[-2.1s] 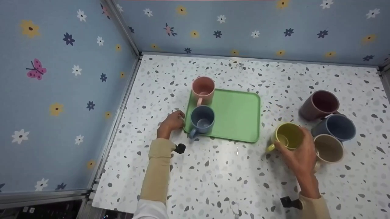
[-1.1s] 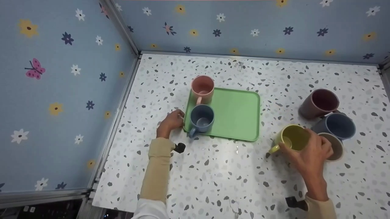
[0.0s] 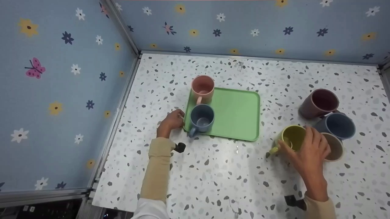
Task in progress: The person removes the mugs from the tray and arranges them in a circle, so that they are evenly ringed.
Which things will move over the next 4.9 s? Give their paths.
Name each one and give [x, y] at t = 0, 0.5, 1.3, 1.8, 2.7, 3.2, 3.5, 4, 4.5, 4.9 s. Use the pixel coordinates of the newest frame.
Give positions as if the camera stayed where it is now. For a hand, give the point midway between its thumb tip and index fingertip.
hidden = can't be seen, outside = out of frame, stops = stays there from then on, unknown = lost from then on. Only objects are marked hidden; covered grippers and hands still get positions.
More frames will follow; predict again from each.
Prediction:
small blue mug: [202, 118] [202, 118] [202, 118] [202, 118] [211, 116] [228, 110] [238, 107] [253, 106] [265, 108] [274, 109]
right hand: [288, 131] [268, 117] [223, 109] [201, 112] [208, 111] [224, 104] [234, 102] [250, 100] [263, 100] [272, 100]

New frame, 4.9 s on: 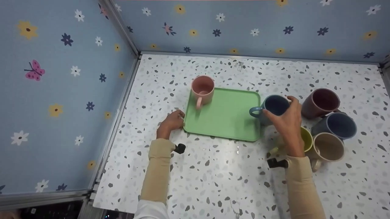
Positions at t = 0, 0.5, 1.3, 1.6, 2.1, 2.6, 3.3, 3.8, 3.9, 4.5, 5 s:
small blue mug: [274, 109] [279, 111] [281, 113] [281, 114] [283, 115] [285, 115] [284, 115] [281, 116] stops
right hand: [273, 100] [276, 102] [279, 106] [279, 107] [280, 107] [284, 107] [281, 107] [278, 108] [278, 108] [267, 93] [222, 87]

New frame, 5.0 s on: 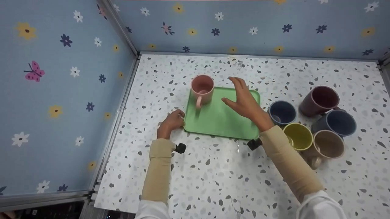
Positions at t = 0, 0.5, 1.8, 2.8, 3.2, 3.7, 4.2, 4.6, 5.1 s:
pink mug: [202, 89] [202, 89] [203, 89] [226, 81] [245, 78] [266, 82] [277, 87] [281, 89] [283, 90]
right hand: [222, 86] [205, 87] [198, 82] [221, 73] [241, 71] [263, 74] [273, 79] [277, 82] [279, 84]

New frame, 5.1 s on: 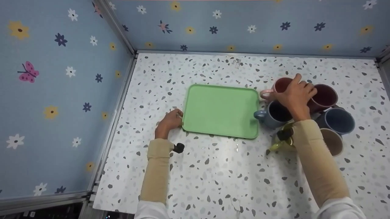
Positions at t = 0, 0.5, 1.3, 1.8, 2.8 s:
pink mug: [282, 89] [285, 90] [286, 90] [289, 91] [292, 92]
right hand: [278, 82] [281, 83] [281, 81] [285, 82] [288, 83]

